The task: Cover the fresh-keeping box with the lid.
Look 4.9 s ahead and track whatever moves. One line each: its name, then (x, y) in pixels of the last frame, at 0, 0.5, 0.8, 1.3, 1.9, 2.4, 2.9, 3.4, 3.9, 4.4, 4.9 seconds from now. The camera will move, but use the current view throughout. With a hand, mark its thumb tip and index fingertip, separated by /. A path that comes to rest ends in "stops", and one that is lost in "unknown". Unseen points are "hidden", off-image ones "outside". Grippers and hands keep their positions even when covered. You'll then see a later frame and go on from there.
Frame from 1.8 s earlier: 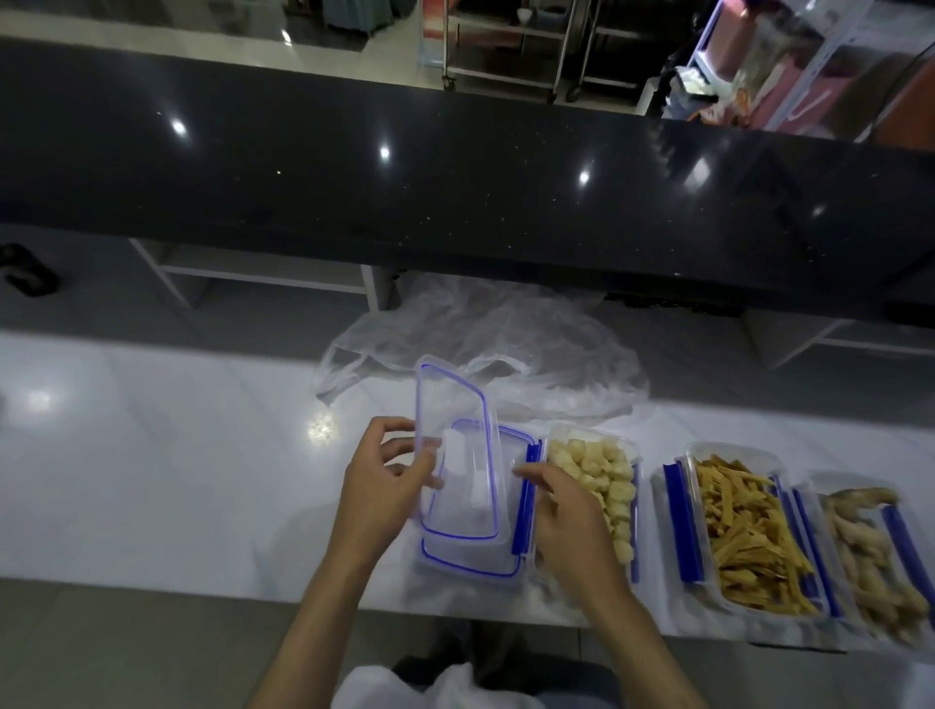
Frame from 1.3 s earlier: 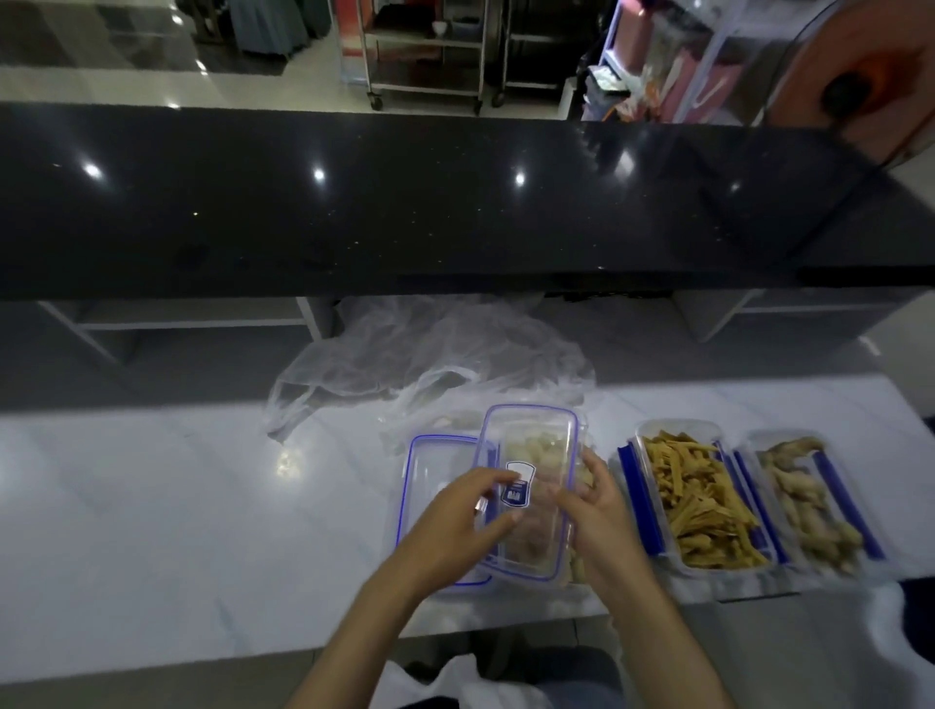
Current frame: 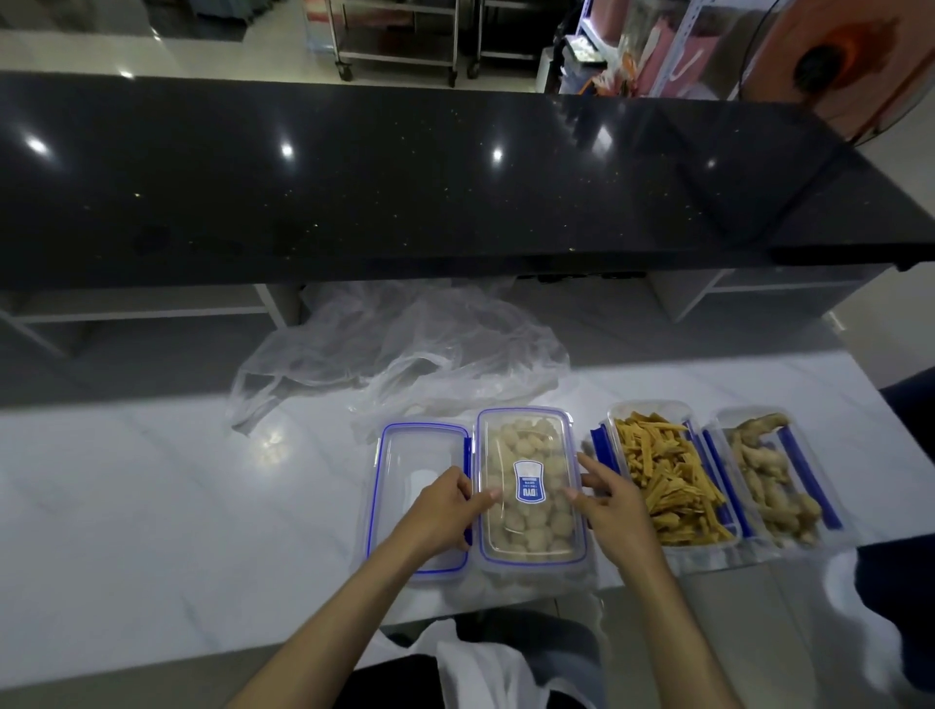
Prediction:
clear lid with blue rim: (421, 497) (421, 497) (421, 497) (421, 497) (421, 497) (421, 497) (421, 497) (421, 497) (403, 499) (473, 448) (609, 435)
left hand: (498, 488)/(471, 501) (496, 482)/(475, 477) (494, 485)/(474, 472) (488, 484)/(469, 487) (485, 480)/(453, 457) (486, 482)/(458, 452) (495, 486)/(482, 464) (375, 510)/(369, 487) (359, 506)/(351, 496) (461, 447)/(474, 431) (570, 432)/(541, 414)
right hand: (569, 486)/(574, 452) (562, 497)/(568, 479) (568, 503)/(579, 478) (564, 510)/(577, 483) (566, 510)/(567, 497) (568, 509)/(564, 495) (580, 498)/(584, 467) (502, 493)/(508, 434) (501, 493)/(505, 438) (471, 446)/(452, 432) (670, 430)/(649, 407)

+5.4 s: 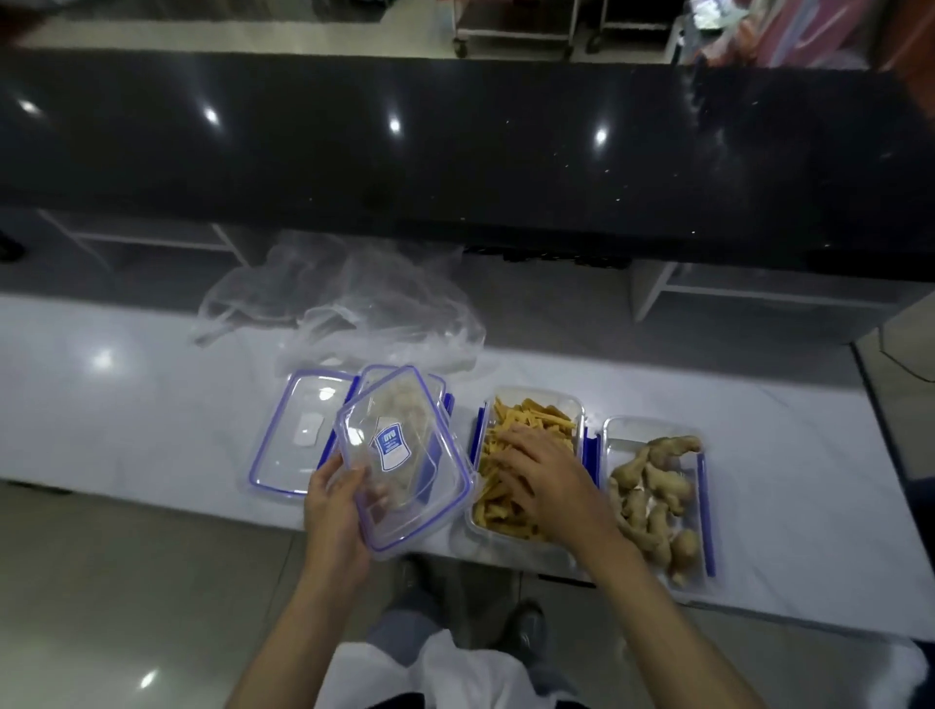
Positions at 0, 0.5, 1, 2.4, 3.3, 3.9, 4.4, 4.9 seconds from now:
clear lid with blue rim: (403, 458) (423, 420) (450, 380) (409, 432) (477, 437) (534, 457) (533, 466) (519, 465)
left hand: (366, 463)/(354, 450) (390, 427)/(387, 411) (416, 383)/(410, 373) (376, 423)/(362, 408) (433, 425)/(422, 407) (500, 436)/(481, 412) (502, 447)/(485, 427) (486, 453)/(465, 433)
right hand: (502, 473)/(490, 453) (503, 454)/(495, 413) (522, 465)/(523, 418) (525, 528)/(525, 508) (567, 471)/(557, 459) (568, 478)/(574, 449) (557, 498)/(554, 472) (548, 475)/(557, 433)

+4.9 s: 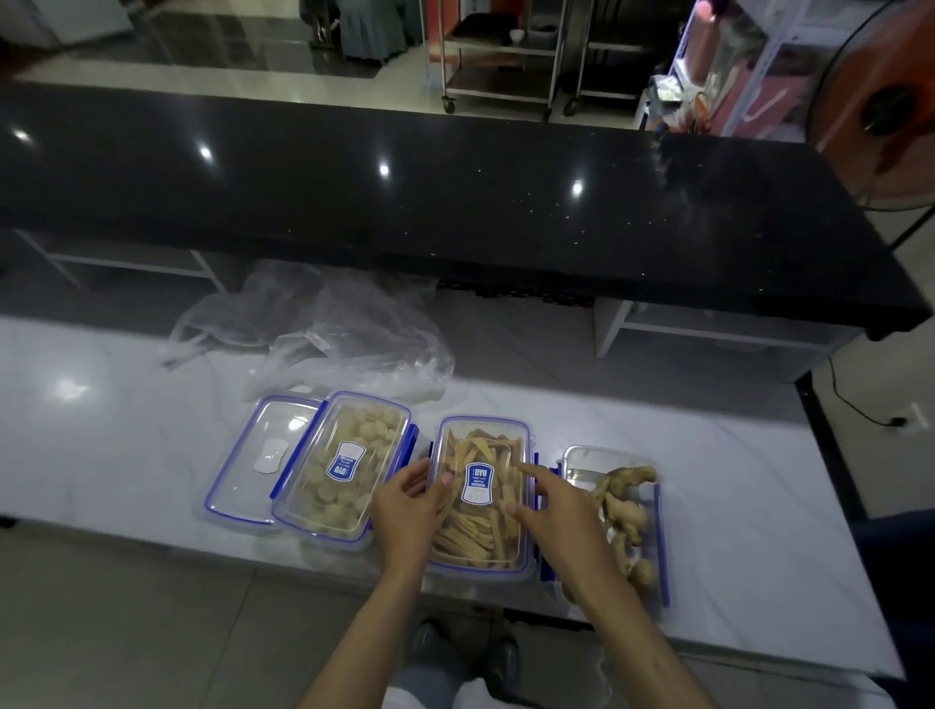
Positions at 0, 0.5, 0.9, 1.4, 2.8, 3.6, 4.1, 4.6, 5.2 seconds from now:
clear lid with blue rim: (269, 459) (269, 459) (269, 459) (269, 459) (269, 459) (269, 459) (269, 459) (267, 456) (207, 450)
left hand: (448, 479)/(429, 460) (446, 469)/(435, 448) (453, 467)/(444, 445) (459, 473)/(442, 454) (454, 471)/(449, 443) (423, 460)/(430, 446) (222, 452)/(224, 432) (213, 474)/(229, 443) (178, 438)/(182, 406)
right hand: (507, 500)/(517, 460) (516, 511)/(520, 461) (518, 512)/(519, 480) (525, 512)/(536, 467) (523, 507)/(529, 489) (485, 471)/(484, 430) (331, 455)/(317, 415) (280, 475)/(308, 410) (218, 434)/(238, 423)

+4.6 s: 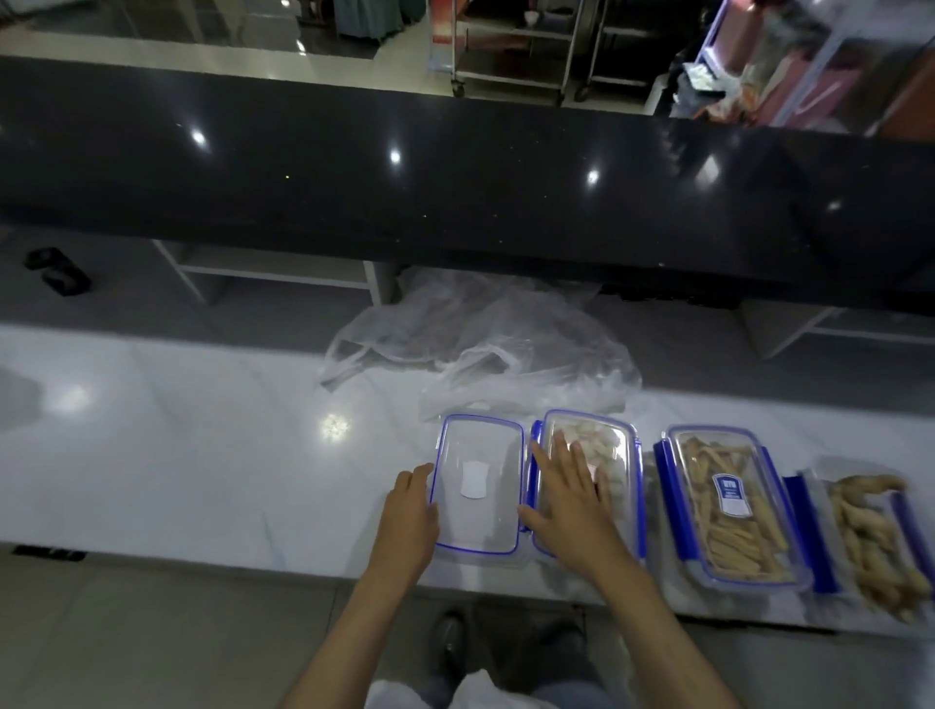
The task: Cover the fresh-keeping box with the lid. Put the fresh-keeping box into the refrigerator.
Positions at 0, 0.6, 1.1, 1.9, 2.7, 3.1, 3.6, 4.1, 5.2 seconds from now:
clear lid with blue rim: (478, 482) (473, 486) (617, 450) (901, 535) (881, 540) (877, 533) (891, 535) (894, 535) outside
plastic box of ginger: (874, 541) (874, 541) (874, 541) (874, 541) (874, 541) (876, 543) (889, 544) (894, 544) outside
left hand: (429, 505)/(433, 470) (457, 477)/(451, 441) (579, 446)/(559, 422) (892, 530)/(894, 524) (857, 529)/(834, 513) (863, 523)/(843, 499) (873, 532)/(871, 516) (896, 534)/(846, 507) outside
right hand: (520, 505)/(538, 434) (492, 470)/(491, 454) (652, 460)/(657, 438) outside (931, 538)/(924, 526) (928, 529)/(910, 516) outside/(914, 523) outside/(921, 510) outside

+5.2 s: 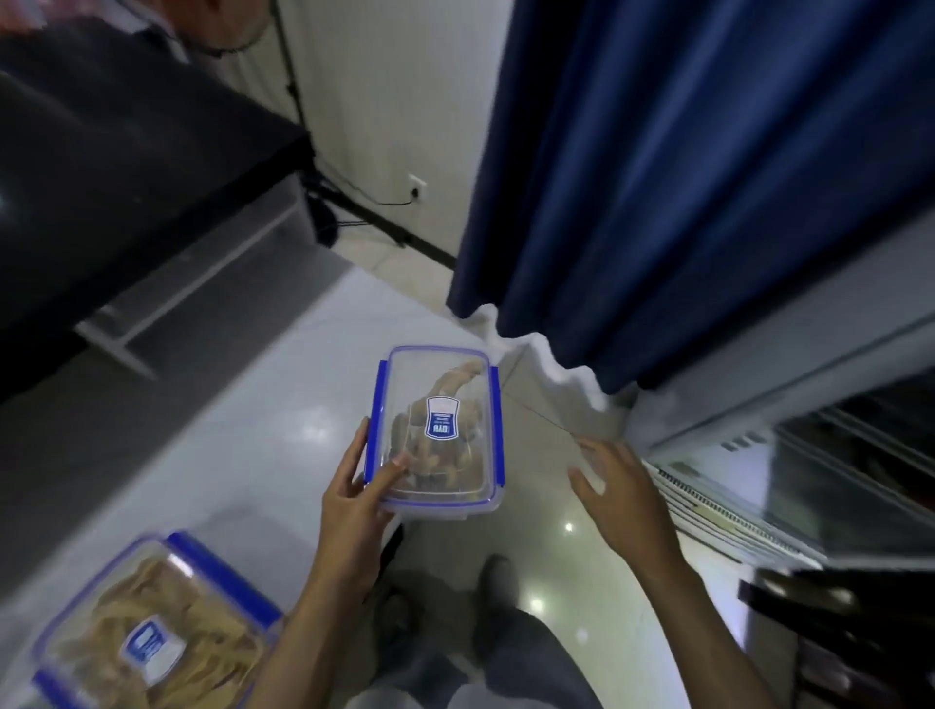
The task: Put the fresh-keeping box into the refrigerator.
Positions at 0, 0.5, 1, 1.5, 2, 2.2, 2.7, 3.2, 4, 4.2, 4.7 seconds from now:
clear lid with blue rim: (438, 424) (665, 367) (768, 346) (750, 347) (775, 375) (818, 396) outside outside outside (920, 390) (929, 389)
plastic box of ginger: (438, 436) (642, 379) (737, 360) (724, 360) (753, 387) (795, 407) (910, 481) outside (930, 408) (911, 397) (920, 395)
glass refrigerator door: (825, 475) (825, 475) (864, 451) (874, 470) outside outside outside stops
left hand: (400, 461)/(381, 424) (611, 399)/(590, 363) (708, 380)/(680, 349) (691, 378)/(667, 349) (714, 393)/(698, 361) (755, 409)/(736, 372) (882, 455)/(881, 431) outside/(897, 453) (886, 401)/(854, 398) (857, 390)/(851, 397) (886, 422)/(866, 395)
right hand: (573, 470)/(578, 442) (737, 450)/(736, 437) (822, 392)/(817, 375) (803, 398)/(808, 377) (836, 499)/(834, 497) (864, 521)/(858, 521) outside/(920, 464) outside outside outside/(929, 422) (916, 437)/(916, 423)

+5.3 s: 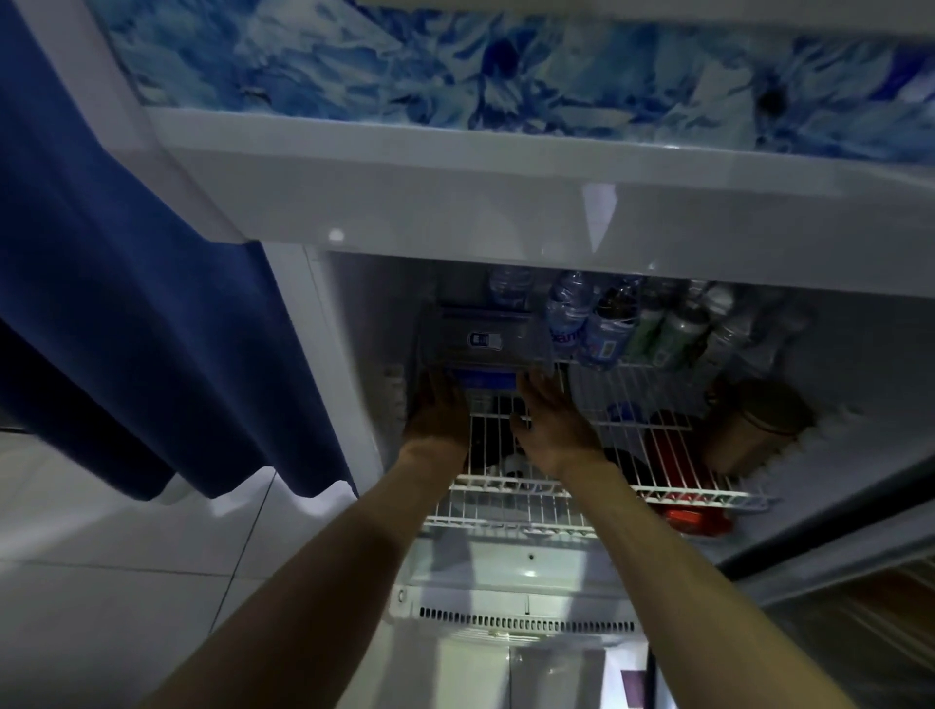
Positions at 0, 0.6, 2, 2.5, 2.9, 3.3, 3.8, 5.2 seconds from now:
left hand: (449, 409)/(438, 368) (461, 434)/(476, 378) unknown
right hand: (514, 411)/(523, 367) (516, 468)/(515, 423) unknown

